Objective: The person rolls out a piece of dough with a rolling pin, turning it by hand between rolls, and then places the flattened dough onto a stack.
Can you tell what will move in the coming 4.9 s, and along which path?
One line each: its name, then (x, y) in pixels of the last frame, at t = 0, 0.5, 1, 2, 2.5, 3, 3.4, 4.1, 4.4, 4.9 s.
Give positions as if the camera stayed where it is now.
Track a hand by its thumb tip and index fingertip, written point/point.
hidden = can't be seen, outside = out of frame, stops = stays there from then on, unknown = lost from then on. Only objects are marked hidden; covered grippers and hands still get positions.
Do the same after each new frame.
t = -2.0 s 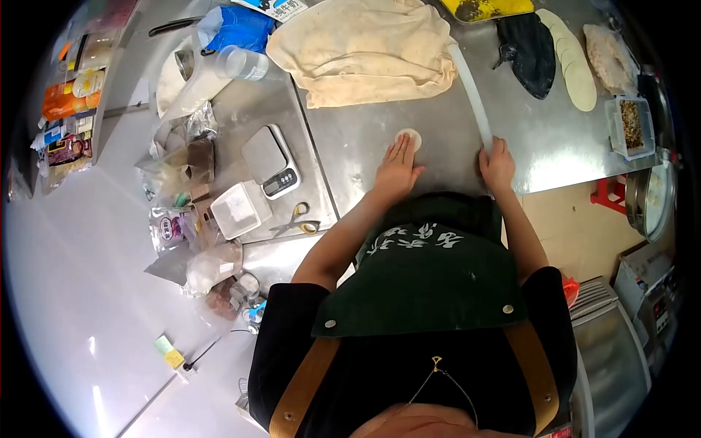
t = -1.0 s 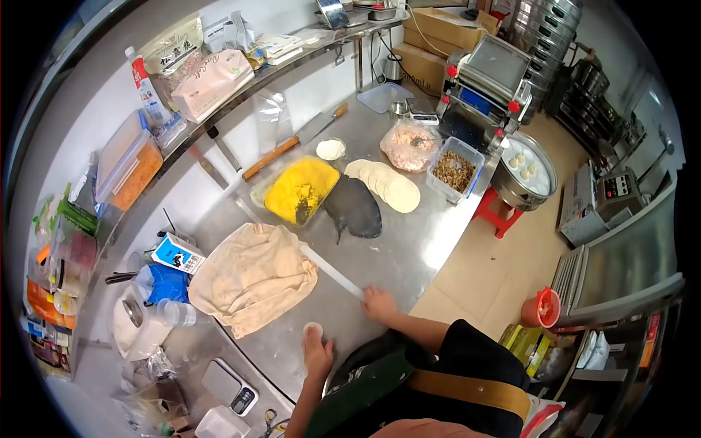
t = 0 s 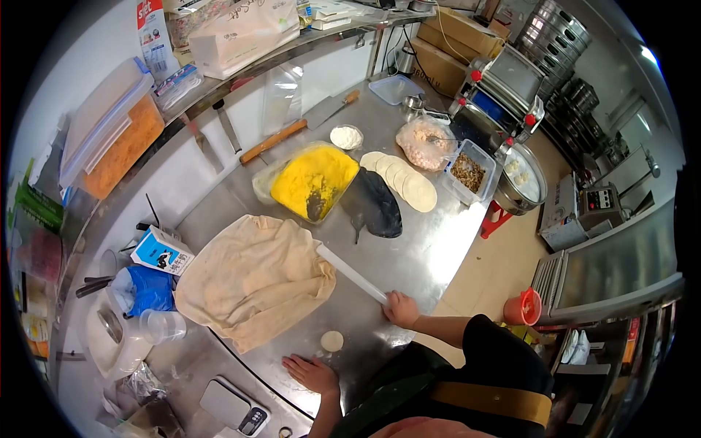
white plastic rolling pin: (357, 278) (357, 278) (355, 274) (362, 319) (345, 326) (343, 330) (345, 332) (360, 343) (354, 335) (354, 313)
left hand: (311, 358)/(291, 355) (314, 358)/(294, 356) (309, 356)/(294, 352) (293, 330)/(286, 328) (312, 331)/(297, 325) (315, 334)/(300, 327) (320, 337)/(301, 332) (333, 333)/(328, 329) (319, 336)/(312, 334) (321, 331)/(309, 328)
right hand: (384, 306)/(387, 295) (383, 307)/(388, 295) (382, 305)/(386, 294) (403, 308)/(395, 302) (373, 304)/(364, 300) (350, 307)/(347, 290) (353, 307)/(348, 291) (376, 327)/(368, 322) (374, 318)/(366, 314) (349, 314)/(345, 300)

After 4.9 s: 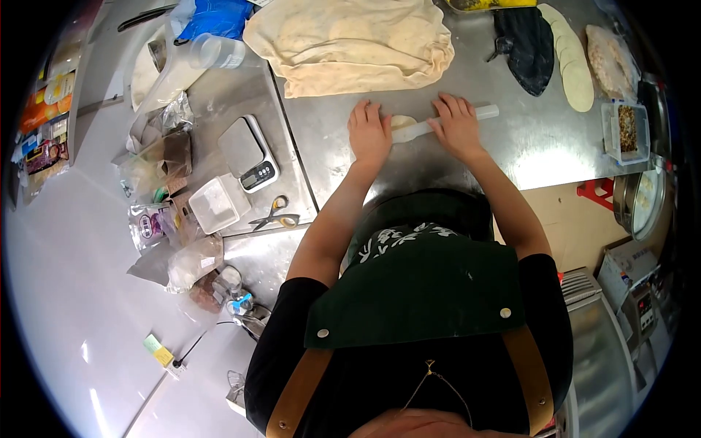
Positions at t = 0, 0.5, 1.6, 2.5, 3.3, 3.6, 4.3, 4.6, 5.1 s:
white plastic rolling pin: (436, 124) (436, 124) (439, 153) (437, 138) (437, 151) (437, 161) (439, 160) (447, 162) (447, 163)
left hand: (388, 117)/(378, 105) (387, 113)/(372, 95) (393, 137)/(390, 134) (387, 121)/(375, 103) (399, 130)/(398, 120) (395, 137)/(391, 129) (411, 134)/(411, 133) stops
right hand: (430, 121)/(436, 104) (431, 109)/(437, 89) (448, 159)/(448, 144) (435, 119)/(442, 101) (436, 157)/(436, 136) (448, 167)/(447, 153) (453, 165)/(451, 151) stops

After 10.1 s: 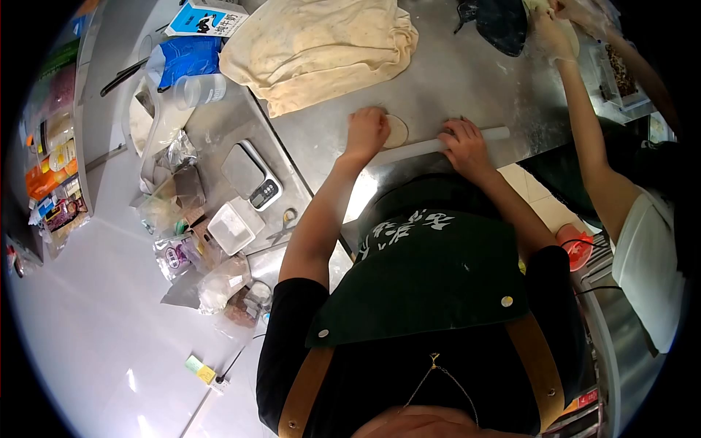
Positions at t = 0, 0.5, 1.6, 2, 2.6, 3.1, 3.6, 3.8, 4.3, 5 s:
white plastic rolling pin: (440, 145) (435, 146) (427, 135) (423, 140) (438, 150) (435, 135) (429, 131) (426, 124) (427, 127) (420, 131)
left hand: (383, 122)/(383, 121) (289, 143)/(289, 137) (379, 125)/(372, 113) (374, 118)/(369, 108) (387, 131)/(383, 125) (365, 120)/(361, 115) (379, 124)/(368, 111) (374, 111)/(361, 97) (379, 116)/(374, 107) (365, 133)/(357, 126)
right hand: (445, 150)/(443, 137) (441, 150)/(438, 137) (412, 108)/(419, 90) (417, 127)/(417, 103) (438, 157)/(437, 145) (436, 143)/(435, 130) (419, 118)/(423, 97) (419, 109)/(422, 87) (417, 118)/(420, 93) (418, 141)/(416, 125)

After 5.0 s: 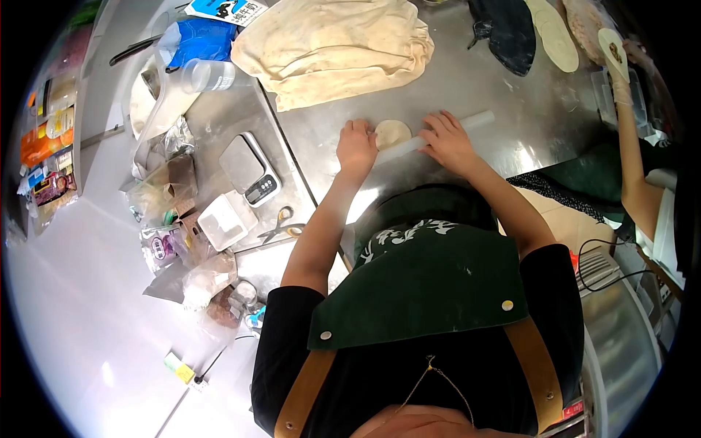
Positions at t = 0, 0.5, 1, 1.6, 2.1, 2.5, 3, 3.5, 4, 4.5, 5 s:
white plastic rolling pin: (428, 138) (424, 131) (436, 152) (431, 135) (427, 124) (428, 128) (437, 154) (425, 136) (427, 140) (431, 152) (436, 154)
left hand: (373, 136)/(366, 128) (372, 119)/(368, 107) (391, 134)/(387, 127) (386, 126)/(377, 115) (379, 118)/(365, 100) (377, 108)/(370, 94) (394, 135)/(388, 129) (373, 122)/(363, 114) (381, 133)/(373, 116) (392, 122)/(387, 111) (380, 125)/(373, 124)
right hand: (425, 148)/(425, 132) (411, 116)/(416, 94) (438, 160)/(432, 145) (419, 117)/(425, 99) (415, 104)/(425, 82) (411, 101)/(422, 79) (442, 161)/(440, 147) (418, 127)/(421, 109) (417, 123)/(422, 99) (431, 159)/(431, 135) (446, 160)/(443, 147)

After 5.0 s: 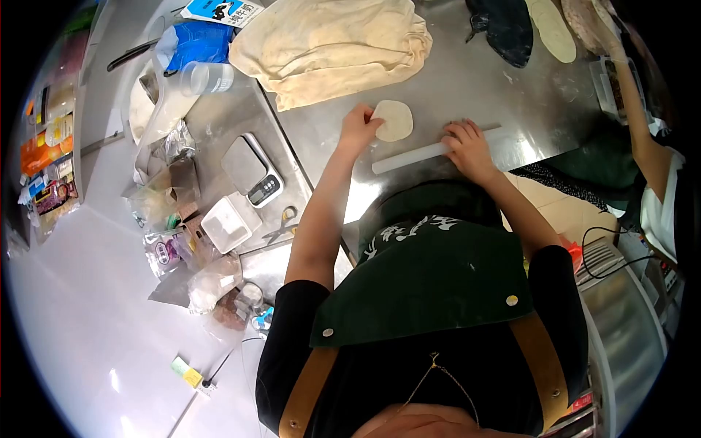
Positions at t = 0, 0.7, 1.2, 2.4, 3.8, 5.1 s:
small round dough disc: (392, 120) (390, 121) (390, 121) (390, 121) (404, 124) (405, 129)
white plastic rolling pin: (438, 148) (426, 130) (424, 141) (408, 118) (432, 125) (436, 134)
left hand: (382, 121)/(375, 120) (377, 118)/(361, 103) (388, 160)/(383, 146) (374, 104)/(357, 85) (389, 120)/(389, 113) (388, 128)/(388, 121)
right hand: (449, 154)/(445, 141) (417, 106)/(425, 86) (435, 147)/(432, 128) (413, 99)/(421, 75) (422, 108)/(424, 92) (442, 140)/(439, 126)

